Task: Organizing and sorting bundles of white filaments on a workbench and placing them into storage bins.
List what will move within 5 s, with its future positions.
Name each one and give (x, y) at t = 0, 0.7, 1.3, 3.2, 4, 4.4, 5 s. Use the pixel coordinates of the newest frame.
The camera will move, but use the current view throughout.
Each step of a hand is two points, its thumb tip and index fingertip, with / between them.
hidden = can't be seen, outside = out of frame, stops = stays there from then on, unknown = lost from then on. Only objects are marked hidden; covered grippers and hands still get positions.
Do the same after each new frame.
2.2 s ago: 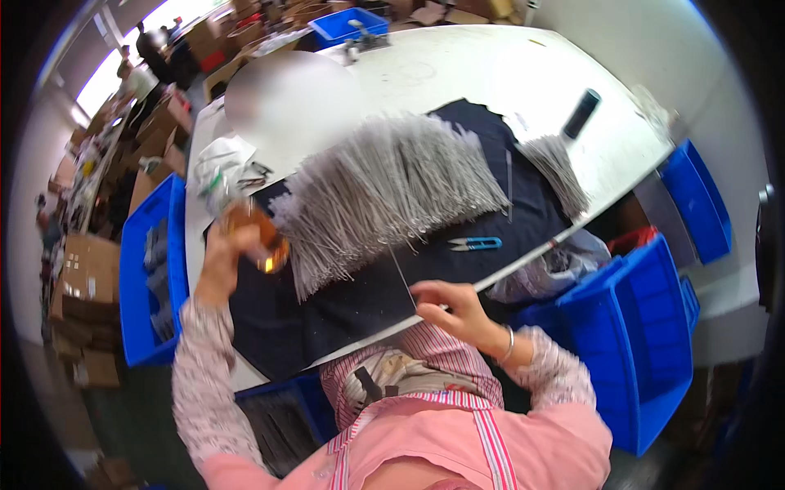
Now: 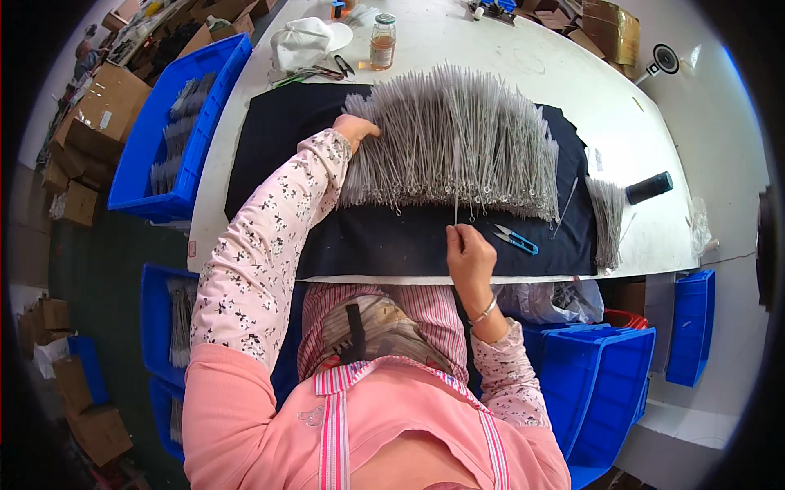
bundle of white wire brushes: hidden (370, 150) (396, 149) (289, 153) (291, 214) (269, 225) (273, 231)
left hand: (383, 138)/(379, 133) (389, 128)/(385, 133) (404, 128)/(403, 132) (315, 144)/(307, 135) (311, 219)/(307, 194) (301, 198)/(288, 176) (283, 195)/(266, 171)
right hand: (457, 228)/(462, 231) (472, 132)/(500, 137) (451, 136)/(489, 143) (346, 210)/(356, 166) (280, 164)/(318, 217) (213, 200)/(212, 171) (216, 209)/(218, 186)

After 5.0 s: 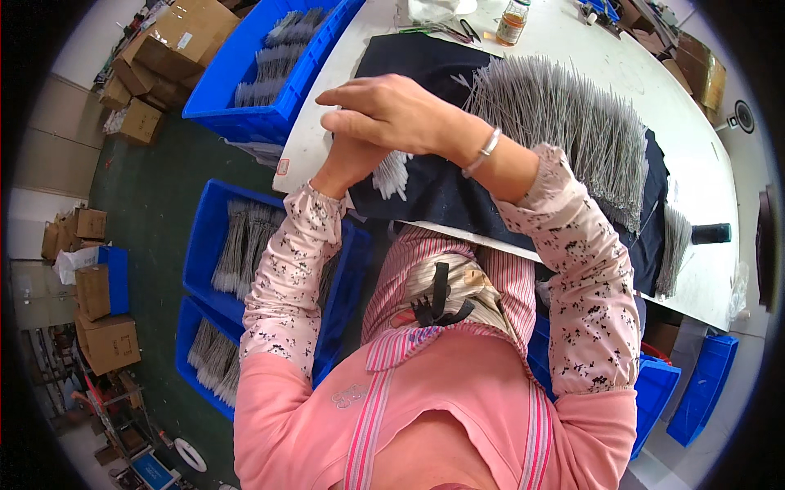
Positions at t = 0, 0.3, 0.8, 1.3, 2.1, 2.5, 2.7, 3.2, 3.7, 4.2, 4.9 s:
bundle of white wire brushes: (385, 159) (417, 166) (451, 158) (440, 152) (423, 135) (434, 136) (427, 139) (430, 139) (437, 142) (441, 143) (445, 145)
left hand: (399, 125)/(387, 96) (448, 216)/(451, 209) (432, 251)/(447, 211) (452, 239)/(451, 220) (446, 218)/(439, 190) (447, 215)/(445, 194) (448, 216)/(448, 197) (446, 219)/(441, 193) (443, 225)/(436, 196) (446, 222)/(432, 192) (444, 222)/(435, 187)
right hand: (335, 115)/(335, 94) (463, 117)/(434, 150) (432, 193)/(421, 166) (452, 183)/(439, 161) (458, 149)/(454, 146) (451, 155)/(446, 155) (448, 159)/(446, 154) (449, 157)/(442, 151) (446, 158)/(442, 147) (452, 159)/(448, 152) (451, 163)/(447, 150)

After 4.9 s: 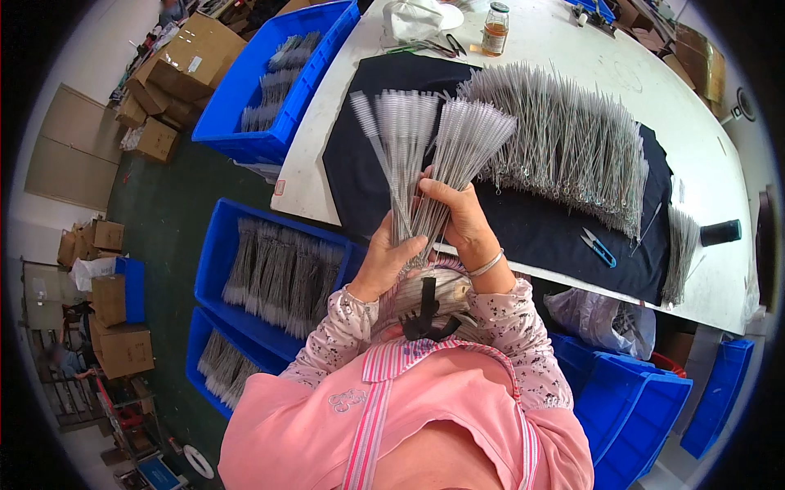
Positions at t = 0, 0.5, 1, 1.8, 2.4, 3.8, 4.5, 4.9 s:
bundle of white wire brushes: (421, 165) (429, 167) (442, 179) (480, 162) (404, 171) (385, 168) (384, 171) (403, 177)
left hand: (423, 239)/(417, 206) (432, 239)/(415, 204) (432, 270)/(441, 259) (451, 244)/(436, 199) (430, 252)/(431, 227) (409, 249)/(406, 210) (407, 245)/(396, 202) (420, 264)/(422, 243)
right hand: (426, 182)/(424, 170) (429, 179)/(428, 172) (442, 200)/(403, 170) (438, 168)/(456, 159) (427, 178)/(424, 174) (402, 179)/(403, 174) (408, 177)/(406, 175) (405, 191)/(405, 186)

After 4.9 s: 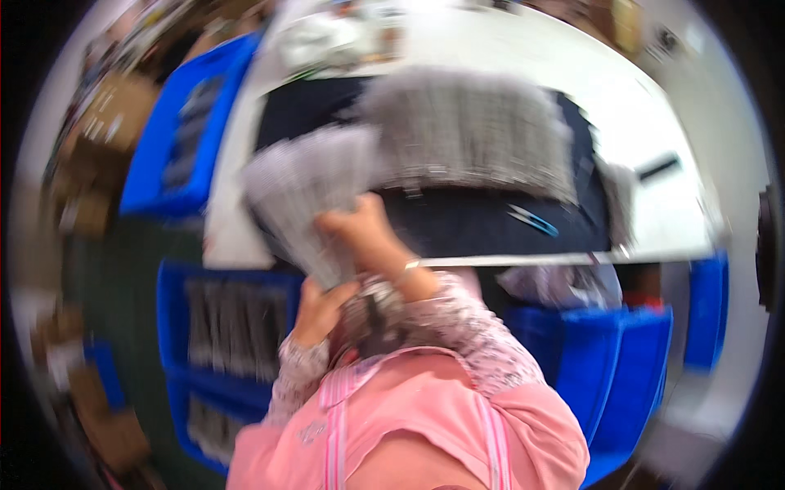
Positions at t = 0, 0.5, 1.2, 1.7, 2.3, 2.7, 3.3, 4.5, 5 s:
bundle of white wire brushes: (316, 206) (429, 221) (524, 257) (474, 228) (357, 233) (365, 220) (258, 151) (265, 160) (265, 160)
left hand: (356, 285)/(353, 264) (422, 321)/(425, 316) (495, 335)/(493, 334) (463, 326)/(459, 319) (389, 332)/(402, 311) (378, 313)/(373, 309) (265, 180)/(236, 186) (394, 103)/(383, 121) (404, 94)/(401, 106)
right hand: (322, 220)/(322, 214) (440, 250)/(405, 221) (515, 263)/(504, 255) (471, 273)/(437, 227) (343, 282)/(336, 270) (346, 264)/(331, 235) (449, 253)/(441, 248) (406, 128)/(439, 123) (401, 122)/(408, 117)

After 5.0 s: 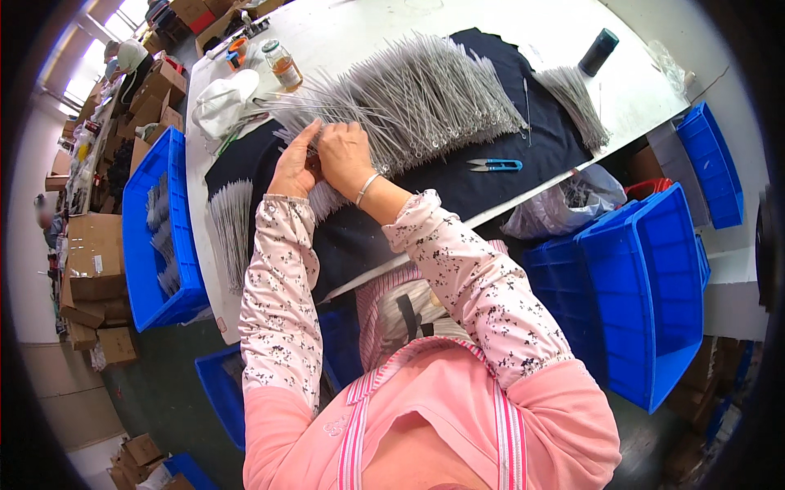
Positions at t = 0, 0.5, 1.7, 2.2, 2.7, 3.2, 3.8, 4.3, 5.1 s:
bundle of white wire brushes: (321, 137) (299, 158) (238, 205) (262, 246) (289, 261) (256, 246) (271, 258) (334, 255) (340, 231)
left hand: (316, 119)/(321, 131) (307, 152)/(308, 148) (245, 179)/(240, 181) (289, 259)/(244, 243) (313, 246)/(288, 244) (271, 213)/(248, 209) (286, 253)/(261, 240) (392, 303)/(402, 290) (410, 290)/(383, 269)
right hand: (328, 145)/(332, 138) (315, 136)/(315, 125) (299, 188)/(289, 165) (311, 265)/(318, 264) (250, 157)/(272, 166) (205, 254)/(196, 244) (251, 199)/(246, 194) (324, 275)/(310, 266) (328, 270)/(312, 253)

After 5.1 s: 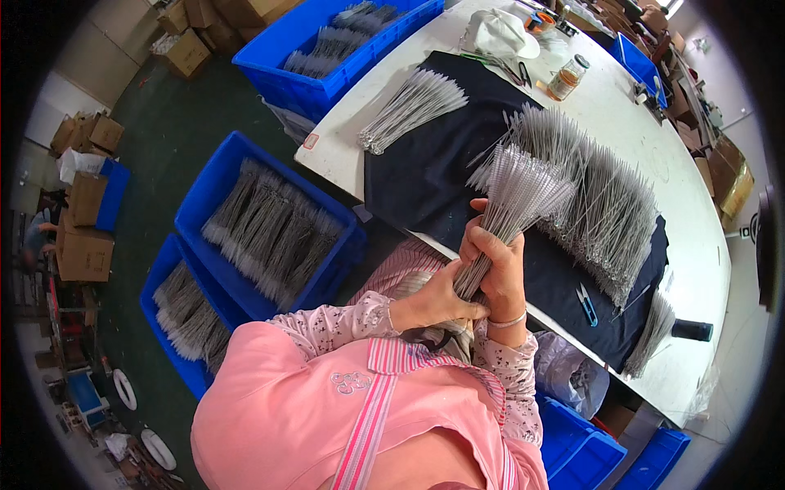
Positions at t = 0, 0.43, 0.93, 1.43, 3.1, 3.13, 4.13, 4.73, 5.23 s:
bundle of white wire brushes: (503, 218) (473, 199) (459, 189) (464, 193) (462, 197) (461, 197) (466, 209) stops
left hand: (479, 305)/(479, 270) (461, 284)/(464, 269) (447, 269)/(452, 238) (448, 265)/(442, 237) (452, 264)/(441, 237) (453, 263)/(441, 236) (419, 229)/(419, 240) (423, 232)/(420, 243) (414, 231)/(418, 248)
right hand: (476, 229)/(474, 203) (458, 215)/(454, 191) (471, 217)/(469, 214) (464, 214)/(463, 206) (453, 213)/(448, 210) (450, 214)/(445, 212) (461, 214)/(459, 209) (476, 217)/(462, 211) (469, 221)/(460, 213)

